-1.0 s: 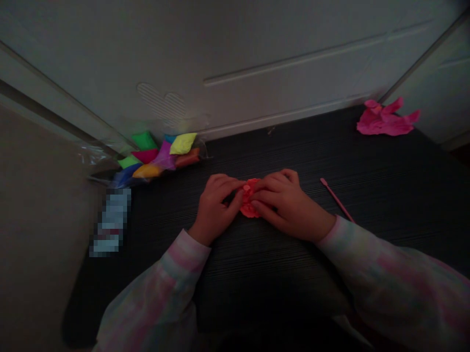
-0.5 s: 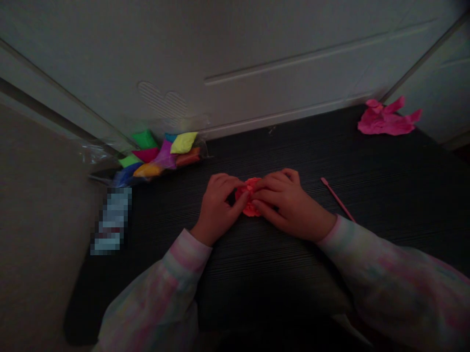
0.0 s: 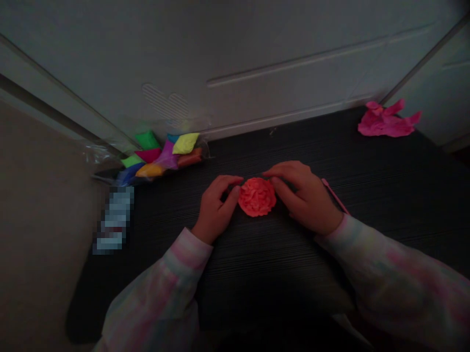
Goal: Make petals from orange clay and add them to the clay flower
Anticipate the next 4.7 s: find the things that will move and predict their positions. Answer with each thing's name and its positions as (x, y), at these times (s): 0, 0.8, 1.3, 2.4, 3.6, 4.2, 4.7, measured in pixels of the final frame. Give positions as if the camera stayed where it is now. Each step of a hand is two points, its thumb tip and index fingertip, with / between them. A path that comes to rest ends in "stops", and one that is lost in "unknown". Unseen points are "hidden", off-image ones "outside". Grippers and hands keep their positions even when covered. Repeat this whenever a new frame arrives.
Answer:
orange clay flower: (257, 197) (257, 197) (257, 197) (258, 197) (257, 196) (257, 195) (256, 184)
left hand: (238, 188)/(244, 182) (243, 192)/(246, 187) (242, 196)/(248, 186) (244, 194)/(246, 180) (224, 190)/(219, 194) (219, 183)/(213, 188) (215, 179)/(212, 176)
right hand: (273, 181)/(262, 178) (272, 180)/(263, 178) (267, 183)/(261, 179) (265, 186)/(259, 184) (268, 178)/(264, 173) (262, 185)/(259, 179) (261, 175)/(259, 170)

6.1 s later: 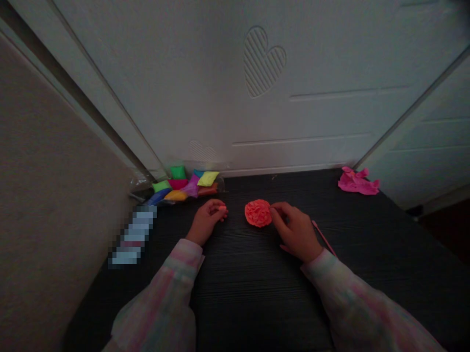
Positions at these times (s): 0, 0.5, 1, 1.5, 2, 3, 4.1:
orange clay flower: (258, 213) (258, 213) (259, 210) (256, 207) (256, 206) (258, 218) (259, 223)
small piece of orange clay: (222, 209) (236, 206) (239, 205) (236, 205) (235, 208) hidden hidden
left hand: (228, 210)/(224, 207) (242, 208)/(237, 204) (244, 206)/(240, 203) (242, 206)/(240, 203) (235, 205)/(236, 199) (245, 216)/(246, 224) (240, 217)/(242, 216)
right hand: (272, 211)/(269, 211) (273, 213)/(278, 207) (270, 213)/(272, 203) (270, 209)/(272, 198) (273, 207)/(273, 199) (270, 212)/(268, 206) (266, 242)/(264, 234)

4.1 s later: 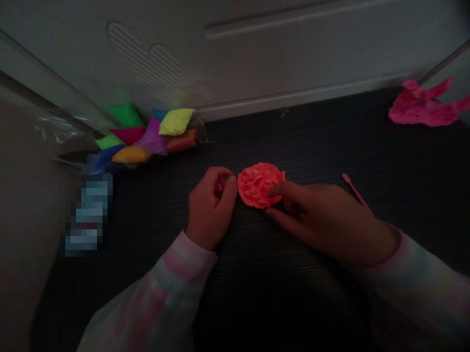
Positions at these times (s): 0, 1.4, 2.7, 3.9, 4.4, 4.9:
left hand: (231, 180)/(234, 177) (247, 193)/(247, 188) (256, 197)/(254, 191) (256, 202)/(256, 194) (255, 202)/(254, 196) (255, 202)/(254, 198)
right hand: (272, 213)/(269, 200) (284, 189)/(277, 184) (277, 198)/(270, 195) (278, 199)/(267, 191) (275, 204)/(265, 200) (278, 197)/(268, 193)

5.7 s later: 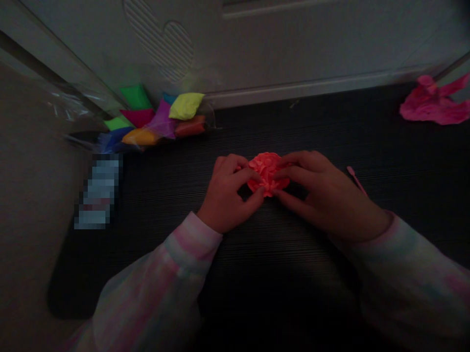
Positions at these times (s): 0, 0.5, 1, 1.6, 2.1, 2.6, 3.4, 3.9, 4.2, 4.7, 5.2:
small piece of orange clay: hidden hidden hidden hidden hidden hidden hidden hidden hidden (212, 153) (215, 188)
left hand: (261, 188)/(260, 184) (261, 188)/(260, 185) (260, 189)/(260, 185) (260, 188)/(260, 185) (251, 175)/(251, 167) (241, 168)/(244, 160) (246, 168)/(249, 164) (244, 164)/(248, 160) (246, 165)/(247, 158) (216, 154)/(216, 139) (219, 181)/(222, 177)
right hand: (278, 192)/(272, 181) (278, 191)/(273, 182) (281, 189)/(274, 182) (279, 189)/(271, 185) (287, 180)/(276, 169) (300, 160)/(293, 151) (288, 172)/(275, 164) (288, 164)/(276, 158) (290, 165)/(275, 151) (303, 154)/(292, 140) (346, 168)/(323, 147)

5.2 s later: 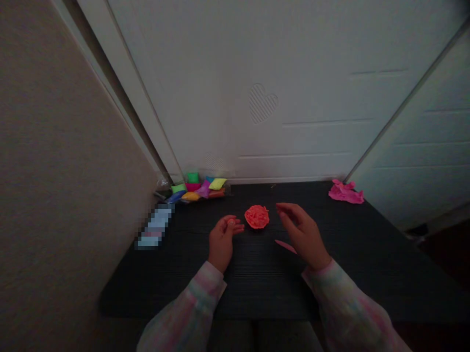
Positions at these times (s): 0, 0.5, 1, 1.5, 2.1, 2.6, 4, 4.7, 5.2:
small piece of orange clay: (231, 222) (249, 265) (255, 268) (251, 266) (250, 260) (256, 239) (256, 239) (254, 242) (255, 245)
left hand: (234, 218)/(235, 218) (255, 264)/(255, 271) (254, 264)/(264, 269) (255, 268)/(255, 264) (257, 261)/(250, 239) (260, 243)/(259, 243) (258, 248)/(257, 241) (255, 244)/(250, 258) (256, 242)/(253, 253)
right hand: (281, 213)/(274, 206) (254, 274)/(246, 264) (256, 273)/(249, 261) (256, 273)/(247, 261) (251, 261)/(246, 261) (255, 241)/(261, 246) (255, 240)/(254, 244) (253, 242)/(257, 256) (255, 241)/(259, 258)

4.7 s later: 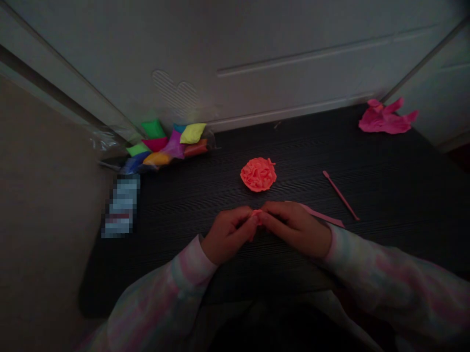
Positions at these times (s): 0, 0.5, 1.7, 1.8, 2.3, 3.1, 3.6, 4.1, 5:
left hand: (260, 218)/(253, 237) (262, 218)/(257, 231) (257, 211)/(257, 230) (259, 213)/(258, 229) (262, 220)/(264, 226) (263, 218)/(261, 221) (262, 217)/(260, 217) (267, 222)/(258, 217) (254, 211)/(255, 208)
right hand: (257, 218)/(264, 233) (260, 217)/(267, 236) (258, 214)/(264, 230) (257, 215)/(267, 231) (262, 213)/(267, 225) (261, 211)/(261, 218) (260, 210)/(260, 215) (260, 207)/(262, 211) (262, 206)/(262, 204)

